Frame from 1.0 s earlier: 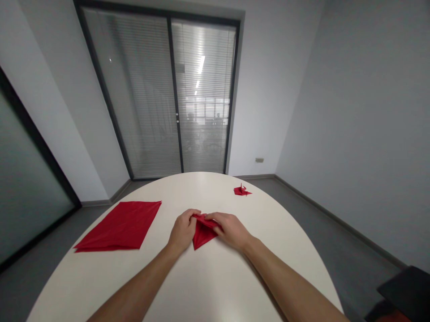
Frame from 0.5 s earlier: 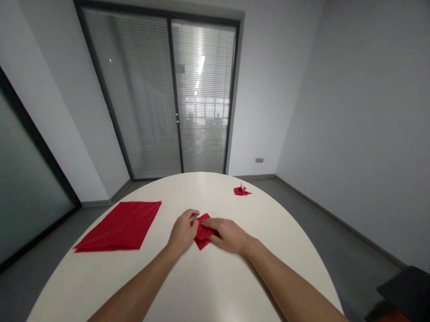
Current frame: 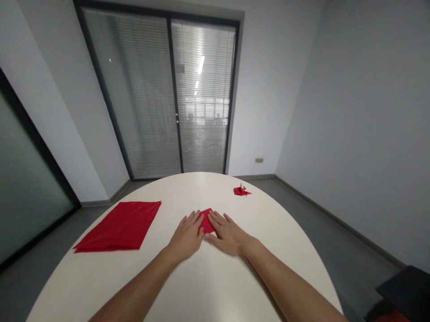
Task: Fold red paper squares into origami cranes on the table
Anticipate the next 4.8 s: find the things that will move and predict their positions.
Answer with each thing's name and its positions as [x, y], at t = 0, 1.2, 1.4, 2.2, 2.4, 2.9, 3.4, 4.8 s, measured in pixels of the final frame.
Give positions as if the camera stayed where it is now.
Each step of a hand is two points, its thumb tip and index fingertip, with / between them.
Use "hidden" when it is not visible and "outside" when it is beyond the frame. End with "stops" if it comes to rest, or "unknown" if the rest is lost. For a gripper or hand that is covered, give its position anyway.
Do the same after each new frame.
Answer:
left hand: [201, 229]/[204, 216] [200, 227]/[203, 215] [199, 226]/[200, 213] [205, 230]/[211, 218] [204, 229]/[209, 217] [204, 228]/[209, 218] [204, 229]/[211, 222] [206, 233]/[211, 222]
right hand: [205, 236]/[207, 215] [206, 232]/[208, 214] [206, 232]/[209, 214] [206, 234]/[210, 213] [206, 235]/[210, 213] [206, 234]/[212, 214] [208, 238]/[212, 214] [211, 229]/[211, 215]

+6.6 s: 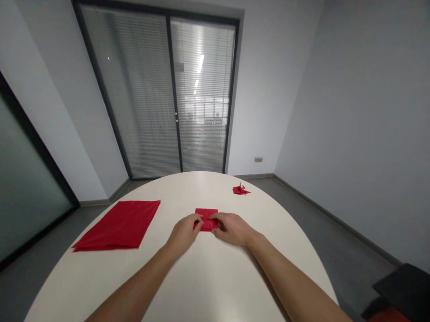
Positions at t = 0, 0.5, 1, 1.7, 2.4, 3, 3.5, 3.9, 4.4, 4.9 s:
right hand: [216, 231]/[210, 221] [214, 225]/[212, 224] [215, 221]/[213, 223] [216, 220]/[211, 217] [216, 221]/[210, 215] [217, 220]/[208, 215] [214, 220]/[208, 217] [213, 223]/[210, 211] [213, 222]/[213, 207] [213, 222]/[213, 208]

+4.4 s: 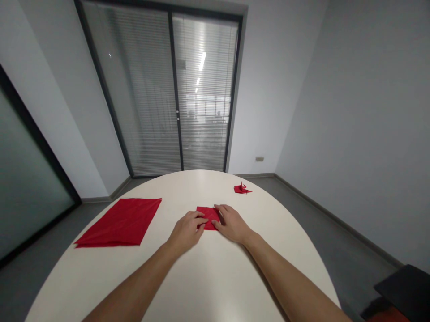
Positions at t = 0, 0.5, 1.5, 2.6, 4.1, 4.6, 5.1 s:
right hand: [214, 221]/[214, 206] [214, 220]/[214, 206] [218, 217]/[213, 217] [215, 219]/[208, 216] [215, 222]/[212, 222] [212, 226]/[206, 222] [212, 222]/[207, 220]

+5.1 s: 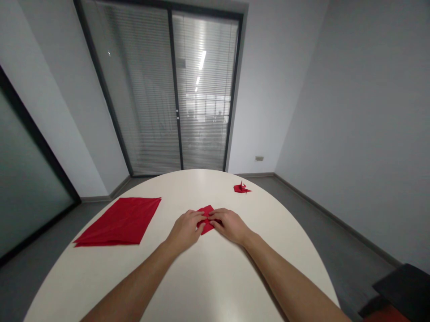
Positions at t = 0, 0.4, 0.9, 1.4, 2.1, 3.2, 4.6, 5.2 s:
left hand: [203, 222]/[209, 219] [203, 222]/[209, 219] [202, 221]/[206, 214] [201, 222]/[207, 218] [203, 219]/[205, 221] [203, 218]/[201, 225] [201, 221]/[202, 224] [196, 218]/[198, 220]
right hand: [212, 222]/[207, 220] [213, 222]/[207, 219] [214, 222]/[208, 217] [214, 222]/[209, 219] [215, 222]/[211, 221] [212, 219]/[210, 221] [211, 222]/[208, 210] [213, 219]/[209, 203]

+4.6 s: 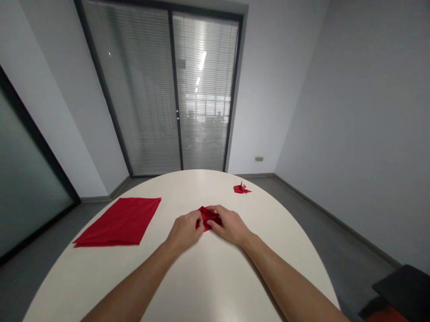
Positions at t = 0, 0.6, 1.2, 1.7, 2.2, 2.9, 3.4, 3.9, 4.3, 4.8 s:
folded red paper square: [208, 218] [207, 217] [206, 217] [206, 218] [207, 220] [209, 225] [211, 227] [206, 223] stops
left hand: [200, 221]/[201, 225] [196, 219]/[198, 220] [197, 216]/[198, 219] [196, 218]/[198, 218] [196, 221]/[203, 221] [196, 220]/[203, 219] [200, 219]/[201, 221] [195, 215]/[196, 213] [191, 213]/[192, 208] [192, 214]/[193, 199]
right hand: [211, 222]/[208, 210] [213, 220]/[209, 203] [212, 222]/[208, 206] [213, 222]/[206, 206] [214, 221]/[207, 200] [216, 218]/[209, 214] [217, 215]/[214, 214] [213, 220]/[207, 210] [210, 221]/[201, 210] [211, 215]/[204, 224]

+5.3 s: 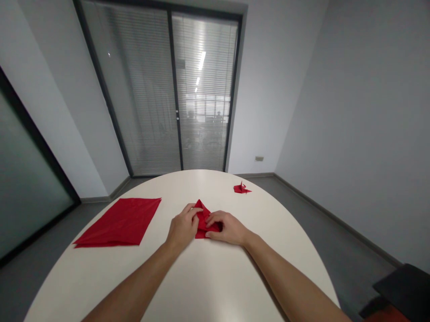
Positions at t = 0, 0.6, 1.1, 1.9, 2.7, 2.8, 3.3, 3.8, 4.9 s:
left hand: [195, 216]/[203, 210] [201, 216]/[198, 223] [199, 216]/[196, 219] [201, 223]/[208, 211] [197, 220]/[198, 210] [196, 219]/[197, 208] [203, 224]/[205, 212] stops
right hand: [208, 235]/[206, 230] [214, 232]/[212, 232] [213, 231]/[213, 229] [214, 229]/[201, 219] [204, 237]/[202, 216] stops

